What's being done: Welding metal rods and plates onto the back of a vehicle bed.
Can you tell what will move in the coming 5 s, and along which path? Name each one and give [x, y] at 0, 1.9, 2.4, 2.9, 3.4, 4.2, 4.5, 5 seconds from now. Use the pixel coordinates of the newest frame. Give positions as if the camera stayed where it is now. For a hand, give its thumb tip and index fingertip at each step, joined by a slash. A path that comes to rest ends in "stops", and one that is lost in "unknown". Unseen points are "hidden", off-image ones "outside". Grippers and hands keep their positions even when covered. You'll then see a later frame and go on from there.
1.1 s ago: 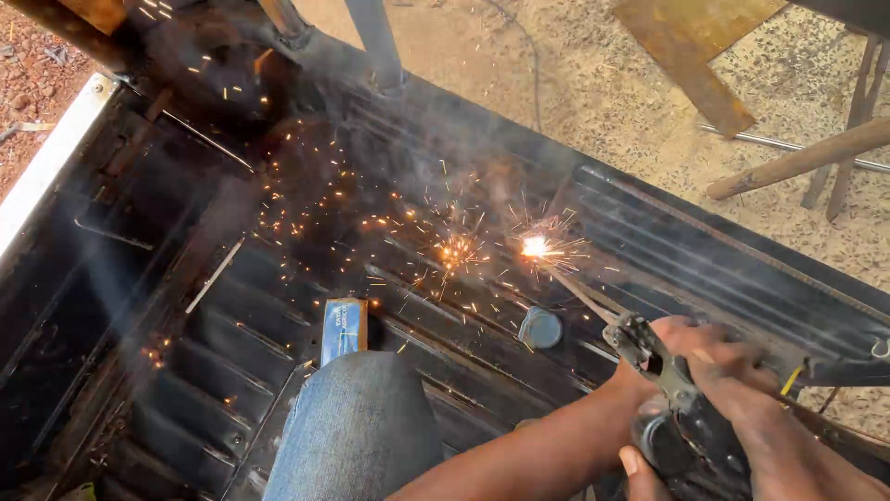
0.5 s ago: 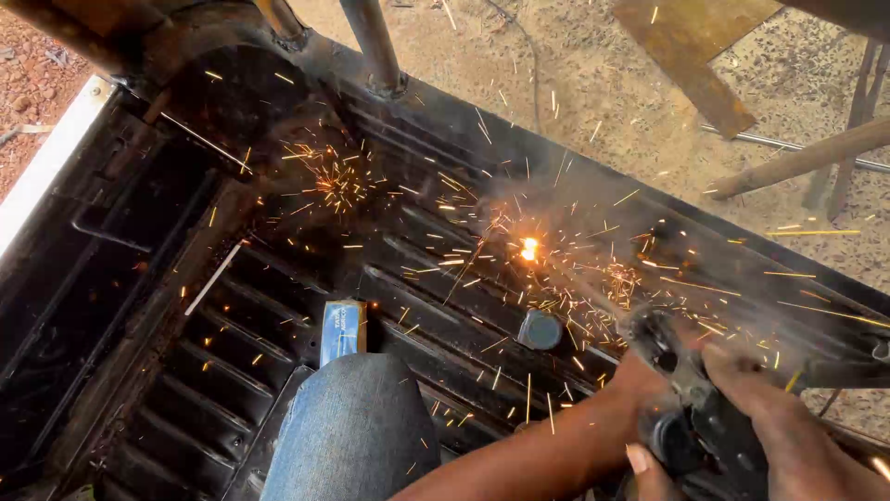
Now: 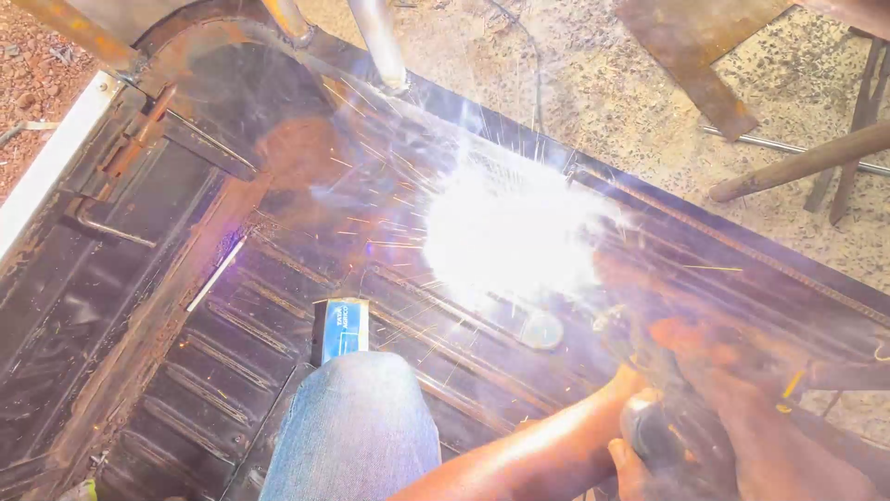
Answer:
black welding electrode holder: [674, 411] hidden outside outside outside outside outside outside
thin metal rod frame: hidden [826, 391] [765, 452] [742, 463] [749, 469] [746, 468] [740, 465] [737, 462]
left hand: [730, 378]/[734, 368] [778, 345]/[763, 331] [809, 459]/[772, 439] [772, 460]/[736, 449] [780, 468]/[746, 462] [780, 469]/[745, 463] [774, 467]/[741, 459] [766, 466]/[734, 462]

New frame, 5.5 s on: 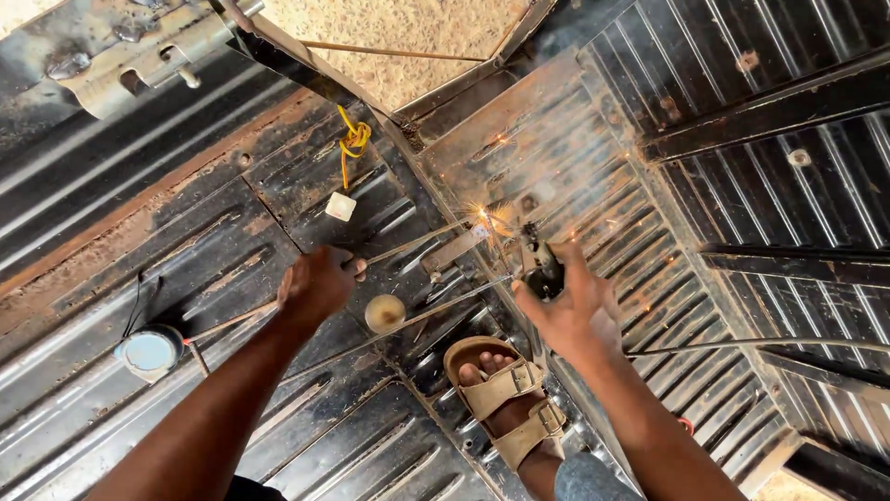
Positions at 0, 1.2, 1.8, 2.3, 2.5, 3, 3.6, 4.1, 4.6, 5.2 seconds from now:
black welding electrode holder: [541, 266] [565, 266] [559, 315] [557, 314] [557, 314] [559, 313] [596, 208] [195, 376] [175, 393] [172, 401]
thin metal rod frame: [356, 284] [367, 281] [358, 289] [356, 292] [353, 292] [359, 296] [339, 317] [281, 328] [270, 325] [228, 352]
left hand: [367, 262]/[358, 275] [374, 258]/[370, 272] [367, 259]/[358, 276] [362, 264]/[355, 281] [360, 262]/[353, 282] [366, 267]/[358, 282] [366, 327]/[340, 272] [311, 340]/[304, 300] [305, 299]/[300, 272] [283, 327]/[262, 286]
right hand: [523, 283]/[554, 259] [543, 290]/[579, 258] [540, 339]/[569, 301] [537, 336]/[562, 301] [539, 338]/[563, 301] [543, 335]/[567, 300] [542, 250]/[587, 195] [209, 412]/[179, 344] [202, 423]/[157, 375] [197, 433]/[145, 377]

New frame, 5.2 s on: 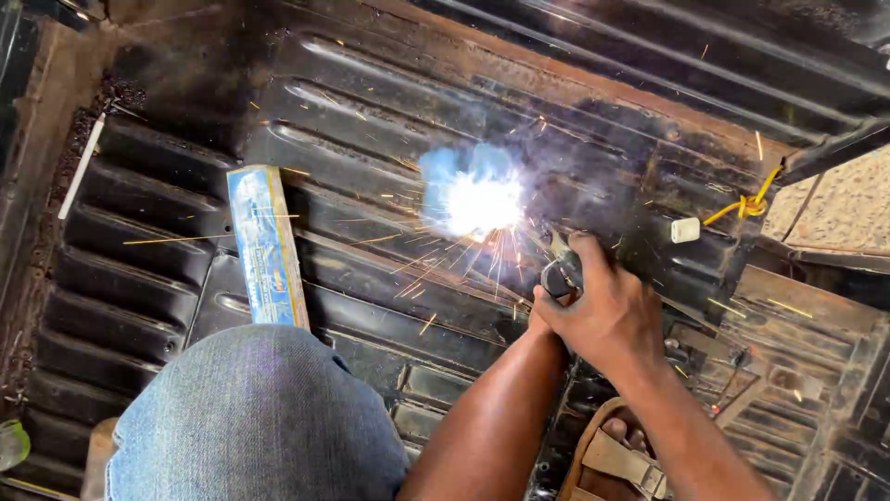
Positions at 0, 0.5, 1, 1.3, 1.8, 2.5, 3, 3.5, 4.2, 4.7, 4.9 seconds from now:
black welding electrode holder: [560, 264] [561, 276] [558, 276] [557, 280] [563, 278] [852, 369] outside outside [791, 494] stops
thin metal rod frame: [533, 250] [527, 275] [566, 238] [580, 234] [590, 237] [635, 320] [588, 302] [595, 310] [588, 306] stops
left hand: [593, 288]/[611, 250] [545, 291]/[573, 245] [582, 245]/[600, 236] [579, 249]/[603, 236] [582, 266]/[597, 245] [609, 311]/[618, 285] [596, 285]/[603, 278] [611, 303]/[608, 292] [604, 300]/[600, 290] stops
right hand: [541, 296]/[572, 235] [542, 301]/[574, 245] [544, 308]/[560, 249] [550, 310]/[556, 248] [553, 311]/[561, 247] [795, 379]/[863, 345] outside outside [748, 498]/[800, 495] [746, 491]/[800, 490] [746, 490]/[799, 490]

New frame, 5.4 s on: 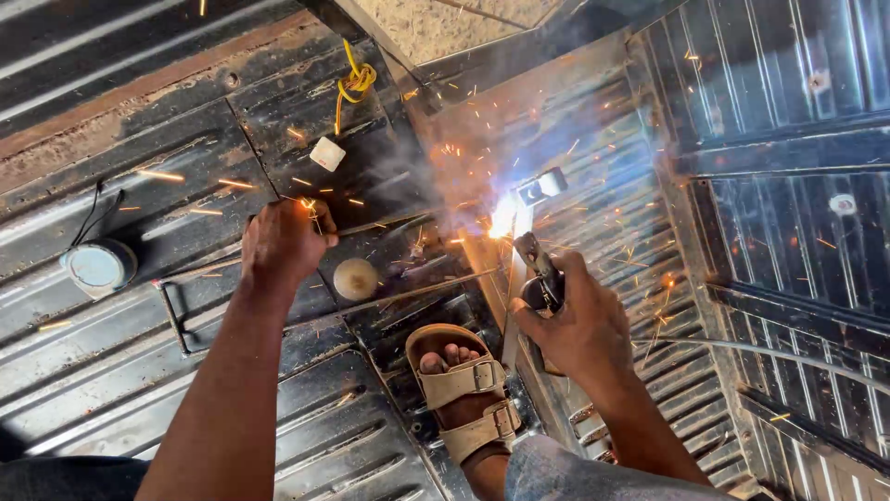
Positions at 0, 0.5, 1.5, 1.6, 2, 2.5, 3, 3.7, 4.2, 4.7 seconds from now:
black welding electrode holder: [541, 278] [535, 280] [598, 275] [616, 275] [674, 274] [671, 266] [697, 255] [706, 256] [591, 284] [547, 291]
thin metal rod frame: [328, 255] [322, 256] [333, 260] [340, 259] [335, 260] [329, 267] [346, 202] [331, 310] [356, 312] [352, 300]
left hand: [335, 238]/[329, 233] [330, 240]/[323, 232] [336, 232]/[332, 220] [353, 235]/[345, 219] [338, 230]/[340, 218] [364, 201]/[359, 189] [372, 192]/[379, 149] [282, 360]/[291, 367] [362, 335]/[336, 329] [364, 273]/[361, 265]
right hand: [515, 308]/[551, 271] [511, 305]/[545, 269] [564, 289]/[603, 266] [581, 285]/[621, 266] [633, 277]/[685, 259] [632, 279]/[683, 264] [662, 271]/[707, 259] [655, 265]/[723, 245] [561, 299]/[594, 280] [523, 314]/[553, 286]

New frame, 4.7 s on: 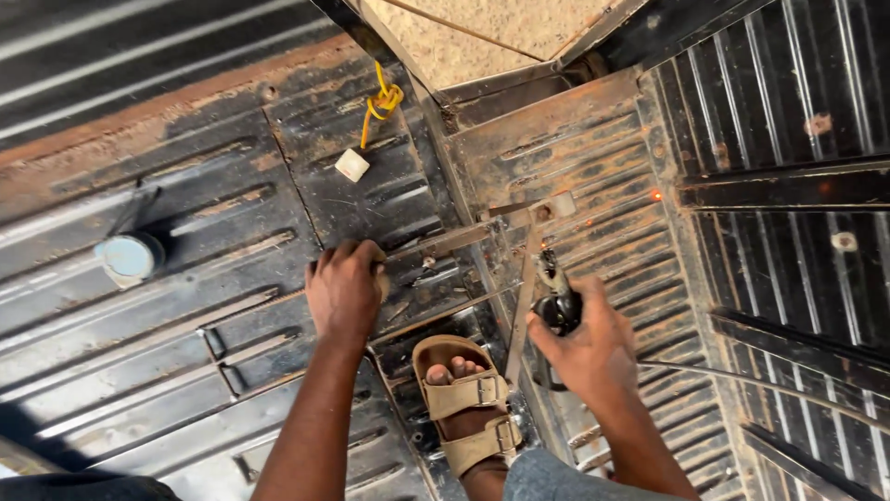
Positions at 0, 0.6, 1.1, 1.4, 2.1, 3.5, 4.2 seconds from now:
black welding electrode holder: [556, 299] [550, 304] [550, 301] [547, 300] [544, 298] [539, 297] [575, 299]
thin metal rod frame: [364, 292] [359, 297] [359, 296] [358, 298] [355, 296] [356, 292] [344, 276]
right hand: [530, 320]/[563, 295] [526, 322]/[560, 296] [525, 321]/[559, 291] [524, 324]/[555, 292] [520, 318]/[553, 291] [515, 316]/[547, 291] [544, 316]/[587, 285]

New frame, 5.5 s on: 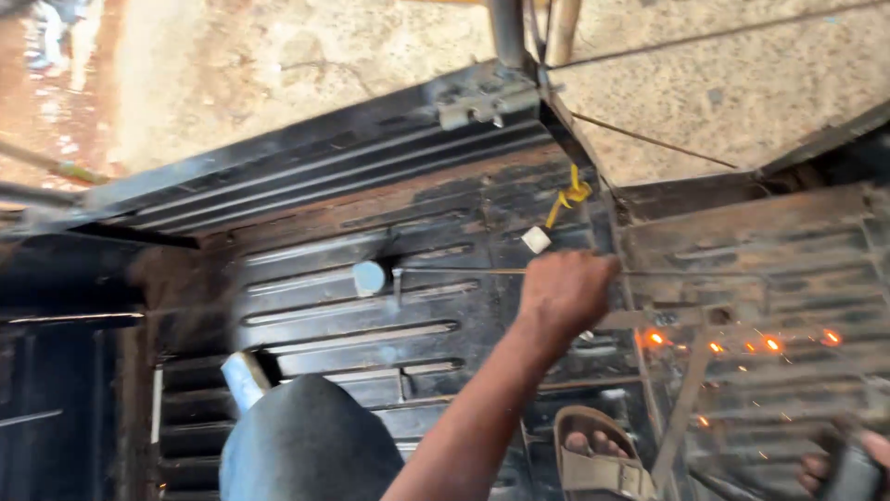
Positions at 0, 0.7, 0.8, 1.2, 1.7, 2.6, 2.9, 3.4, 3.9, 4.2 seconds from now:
black welding electrode holder: [855, 466] [731, 404] [722, 402] [712, 408] [712, 404] [717, 399] stops
thin metal rod frame: [570, 274] [538, 309] [539, 311] [536, 309] stops
left hand: [590, 283]/[595, 283] [559, 308]/[565, 302] [565, 310]/[566, 305] [564, 311]/[566, 308] [564, 314]/[563, 313] [562, 315]/[564, 311] [562, 313]/[563, 311] [557, 314]/[563, 311] stops
right hand: [874, 449]/[836, 440] [695, 403]/[744, 405] [688, 398]/[736, 400] [680, 407]/[727, 404] [682, 404]/[727, 403] [685, 399]/[720, 404] stops

